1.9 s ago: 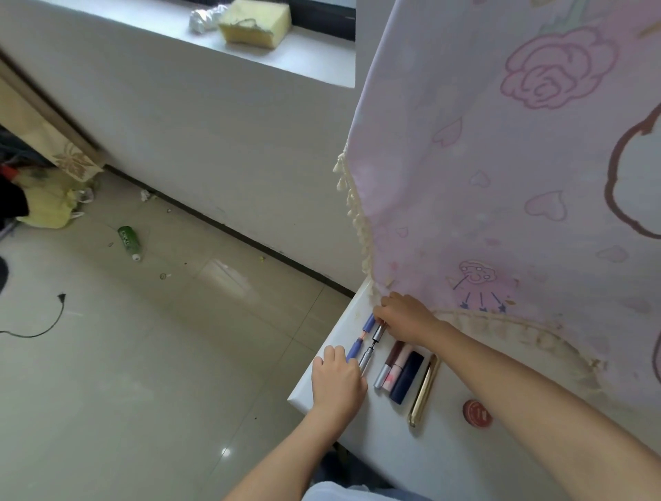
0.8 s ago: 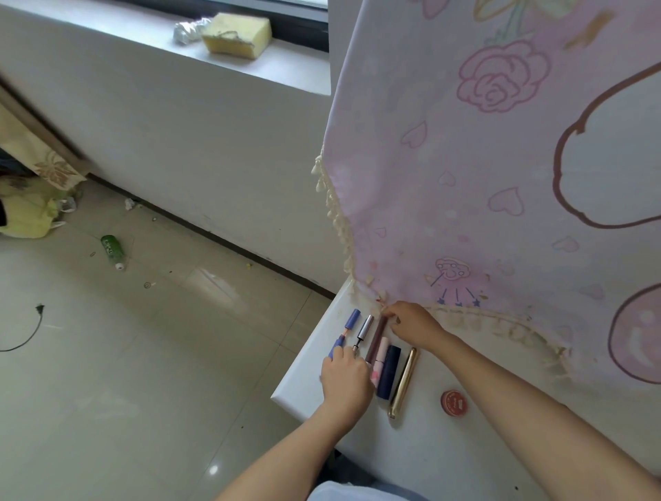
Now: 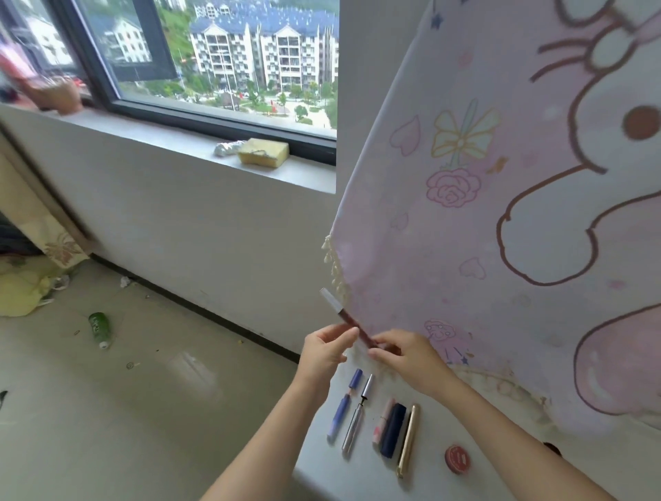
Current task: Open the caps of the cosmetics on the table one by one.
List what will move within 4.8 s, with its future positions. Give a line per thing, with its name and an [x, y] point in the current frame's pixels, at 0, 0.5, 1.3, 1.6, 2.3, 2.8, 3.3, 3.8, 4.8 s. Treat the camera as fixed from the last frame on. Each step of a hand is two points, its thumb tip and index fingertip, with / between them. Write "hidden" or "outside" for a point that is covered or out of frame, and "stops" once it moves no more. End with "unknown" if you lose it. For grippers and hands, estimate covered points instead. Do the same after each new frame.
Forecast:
reddish-brown lip gloss with silver cap: [349, 319] [310, 333] [311, 363] [311, 370] [326, 370] [349, 387] [367, 404] [371, 410] [371, 413]
left hand: [360, 330]/[363, 326] [317, 333]/[320, 325] [312, 358]/[316, 343] [311, 364]/[315, 351] [313, 375]/[315, 365] [329, 399]/[335, 410] [354, 427]/[353, 433] [363, 415]/[355, 416] [377, 471]/[369, 458]
right hand: [367, 349]/[363, 346] [352, 294]/[352, 318] [346, 345]/[342, 342] [347, 345]/[348, 354] [355, 357]/[349, 358] [382, 370]/[370, 364] [387, 378]/[377, 375] [387, 378]/[377, 376] [394, 377]/[394, 386]

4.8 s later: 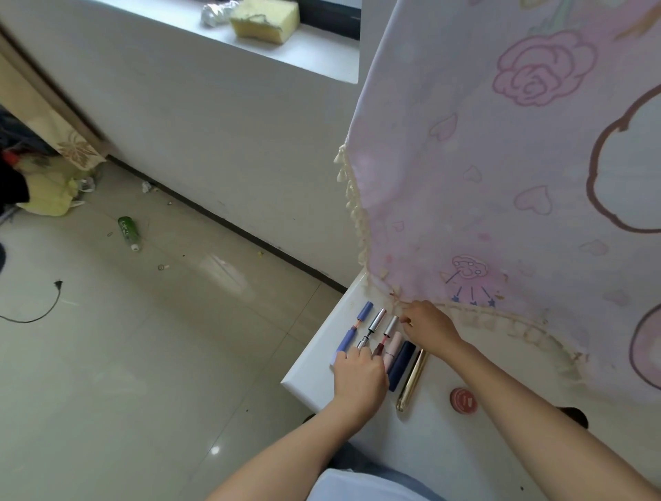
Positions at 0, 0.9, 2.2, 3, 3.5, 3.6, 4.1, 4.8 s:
pink lipstick tube: [389, 356] [390, 342] [304, 286] [297, 309] [288, 352] [251, 334] [273, 305] [328, 374]
pale pink lipstick cap: [396, 341] [404, 330] [339, 282] [329, 309] [322, 343] [406, 295] [415, 313] [446, 387]
left hand: [378, 402]/[371, 392] [378, 372]/[368, 375] [298, 294]/[298, 284] [291, 318]/[293, 302] [288, 365]/[286, 364] [253, 342]/[232, 365] [285, 326]/[279, 321] [334, 372]/[328, 384]
right hand: [409, 317]/[407, 325] [409, 319]/[413, 330] [334, 285]/[331, 286] [329, 310]/[323, 313] [328, 353]/[319, 338] [395, 308]/[401, 302] [419, 317]/[410, 313] [452, 391]/[436, 379]

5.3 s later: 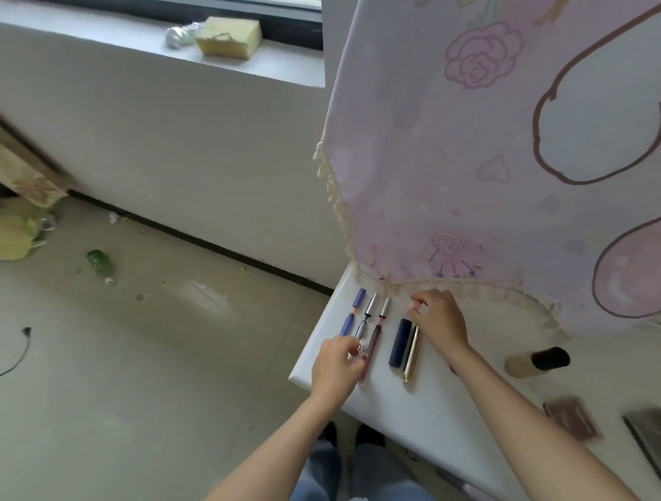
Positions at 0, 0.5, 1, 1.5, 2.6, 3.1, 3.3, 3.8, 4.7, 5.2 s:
pink lipstick tube: [360, 350] [380, 347] [382, 351] stops
pale pink lipstick cap: [415, 306] [394, 303] stops
navy blue cosmetic bottle: [399, 347] [399, 347] [399, 347] [399, 347] [393, 357] [392, 360] [402, 360] [440, 332] [348, 300] [296, 325]
navy blue bottle cap: [405, 325] [405, 325] [405, 325] [405, 325] [399, 337] [400, 340] [412, 341] [464, 317] [438, 288] [416, 309]
left hand: [358, 355]/[361, 356] [371, 347]/[378, 340] [380, 348]/[376, 342] [383, 393]/[378, 387] [389, 373]/[381, 380] [386, 380]/[387, 390] [396, 380]/[402, 381] [443, 345]/[439, 330] [352, 314]/[361, 305] [304, 330]/[307, 323]
right hand: [416, 307]/[412, 302] [401, 305]/[393, 297] [416, 319]/[413, 313] [408, 320]/[408, 315] [419, 341]/[414, 323] [419, 345]/[412, 327] [417, 334]/[414, 345] [450, 293]/[453, 315] [439, 273]/[445, 278] [404, 309]/[414, 306]

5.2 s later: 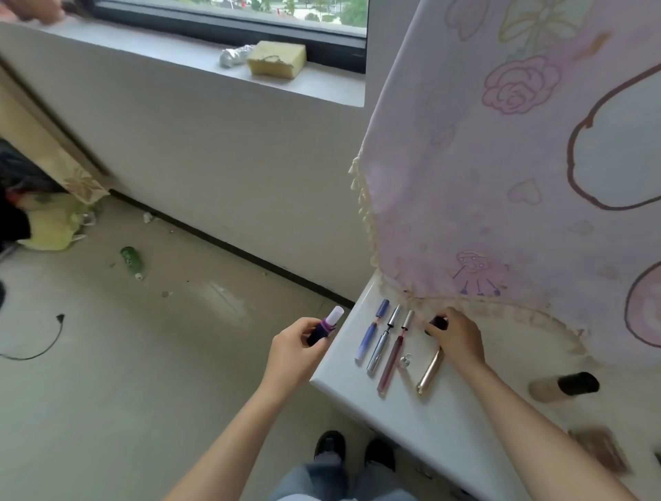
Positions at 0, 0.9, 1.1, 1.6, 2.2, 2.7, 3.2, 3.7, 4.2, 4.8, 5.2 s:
navy blue cosmetic bottle: [322, 329] [383, 301] [387, 298] [385, 303] [390, 304] [393, 318] [401, 330] [427, 353] [417, 362] stops
navy blue bottle cap: [438, 324] [430, 336] stops
gold mascara tube: [431, 369] [431, 369] [431, 369] [431, 369] [431, 369] [431, 369] [431, 369] [431, 369] [431, 369] [428, 364] [445, 375]
left hand: [330, 334]/[333, 327] [383, 314]/[398, 298] [390, 312]/[404, 296] [386, 322]/[399, 304] [384, 320]/[400, 289] [390, 334]/[404, 316] [399, 344]/[411, 325] [348, 367]/[337, 337] [349, 420]/[344, 382] [351, 388]/[348, 358] [345, 378]/[340, 347]
right hand: [426, 323]/[436, 322] [399, 297]/[388, 275] [397, 298]/[384, 275] [378, 305]/[386, 298] [389, 302]/[382, 286] [396, 313]/[391, 299] [403, 328]/[401, 319] [432, 354]/[430, 351] [419, 364]/[417, 355] [439, 351]/[444, 360] [442, 362]/[454, 376]

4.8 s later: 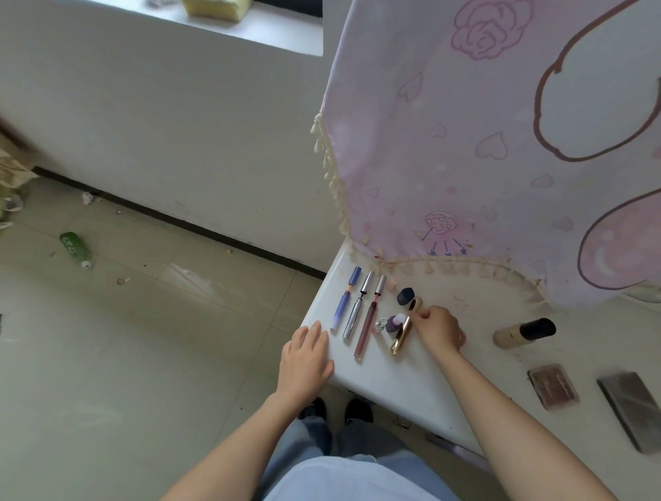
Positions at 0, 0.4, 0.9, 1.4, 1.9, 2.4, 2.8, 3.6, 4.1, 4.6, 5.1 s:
gold mascara tube: [406, 326] [422, 335] [482, 273] [422, 249] [378, 258] [382, 278] [369, 266] [380, 302] [388, 316] [468, 341] [534, 419]
left hand: [330, 356]/[325, 327] [323, 347]/[316, 317] [433, 267]/[427, 248] [395, 263]/[399, 269] [364, 264]/[348, 275] [381, 264]/[378, 298] [365, 254]/[372, 281] [365, 284]/[367, 306] [375, 297]/[372, 321] [429, 320]/[432, 345] [468, 375]/[486, 416]
right hand: [414, 311]/[418, 320] [417, 322]/[428, 334] [481, 260]/[479, 266] [443, 235]/[437, 226] [413, 230]/[411, 232] [414, 208]/[443, 241] [400, 200]/[415, 247] [407, 274]/[405, 283] [422, 284]/[412, 279] [477, 306]/[470, 315] [505, 348]/[496, 355]

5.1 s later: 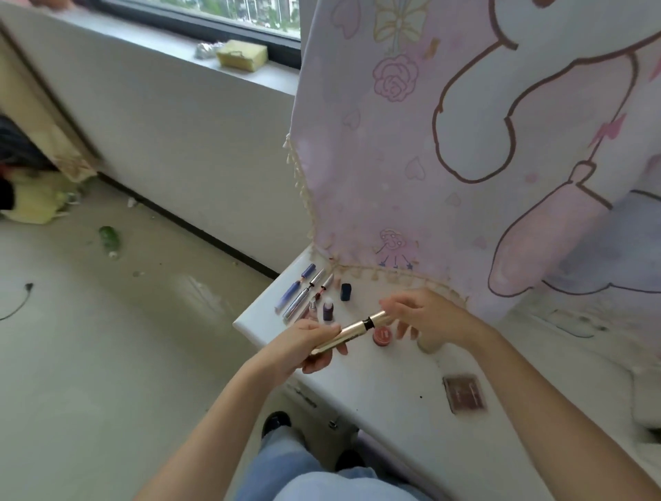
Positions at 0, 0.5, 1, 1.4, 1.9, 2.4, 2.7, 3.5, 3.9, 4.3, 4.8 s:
gold mascara tube: [351, 332] [359, 342] [335, 326] [332, 317] [334, 315] [334, 318] [333, 319] [337, 326] stops
small round red jar: [382, 336] [382, 336] [382, 336] [382, 336] [382, 336] [382, 336] [382, 336] [383, 340] [385, 314] [382, 293] [356, 279]
left hand: [341, 324]/[346, 356] [337, 334]/[344, 361] [330, 333]/[327, 352] [326, 338]/[325, 337] [326, 336]/[321, 337] [323, 342]/[318, 340] [323, 341]/[317, 341] [336, 341]/[334, 327] [375, 329]/[375, 298] [374, 307]/[380, 286] [348, 294]/[356, 269]
right hand: [375, 307]/[374, 318] [370, 314]/[380, 334] [368, 313]/[359, 313] [370, 304]/[358, 301] [370, 307]/[358, 302] [370, 308]/[357, 303] [364, 309]/[356, 299] [380, 340]/[384, 333] [387, 302]/[381, 317] [381, 282]/[376, 292] [354, 265]/[355, 283]

